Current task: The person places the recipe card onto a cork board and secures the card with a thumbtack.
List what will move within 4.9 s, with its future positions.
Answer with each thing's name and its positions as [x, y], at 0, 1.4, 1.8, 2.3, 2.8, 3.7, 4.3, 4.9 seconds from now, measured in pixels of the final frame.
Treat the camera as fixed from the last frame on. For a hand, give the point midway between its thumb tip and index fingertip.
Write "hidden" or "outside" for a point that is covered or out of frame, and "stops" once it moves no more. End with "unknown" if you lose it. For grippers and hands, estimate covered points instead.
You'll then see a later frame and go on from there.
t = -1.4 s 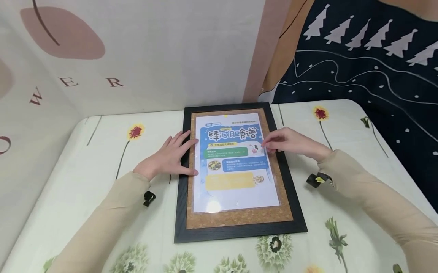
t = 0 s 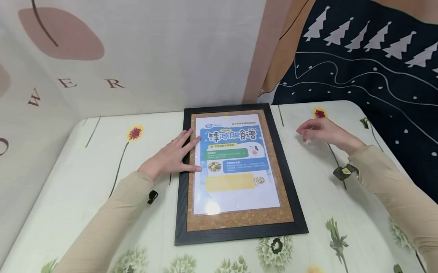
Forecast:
magenta thumbtack: [305, 140] [302, 139] [297, 137] [287, 135] [283, 138] [277, 140] [270, 150] [268, 151]
right hand: [294, 131] [294, 137] [289, 134] [281, 132] [277, 133] [272, 135] [263, 149] [261, 150]

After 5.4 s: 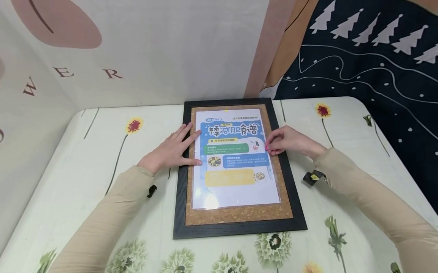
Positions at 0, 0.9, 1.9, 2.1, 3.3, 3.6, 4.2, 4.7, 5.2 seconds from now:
right hand: [262, 147] [260, 148] [260, 148] [261, 148] [264, 146] [269, 142] [285, 133] [301, 130] [305, 136]

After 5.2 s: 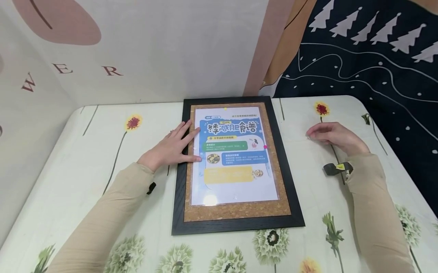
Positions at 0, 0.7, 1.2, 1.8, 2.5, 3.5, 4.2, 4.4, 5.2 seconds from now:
pale pink thumbtack: hidden hidden hidden [311, 130] [303, 126] [272, 135] [259, 136] [260, 143] [242, 162]
right hand: [304, 135] [302, 137] [307, 134] [306, 130] [299, 125] [266, 136] [257, 140] [256, 143] [237, 164]

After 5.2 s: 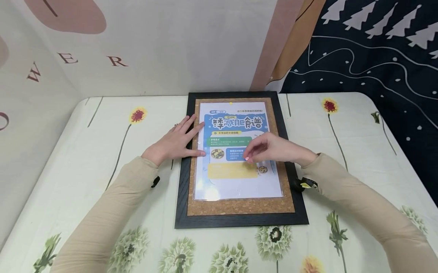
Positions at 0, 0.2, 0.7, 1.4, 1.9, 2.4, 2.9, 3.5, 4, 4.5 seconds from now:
pale pink thumbtack: [247, 159] [242, 169] [238, 185] [238, 192] [238, 192] [238, 192] [239, 193] [239, 193] [238, 193] hidden
right hand: [241, 161] [235, 172] [231, 189] [231, 196] stops

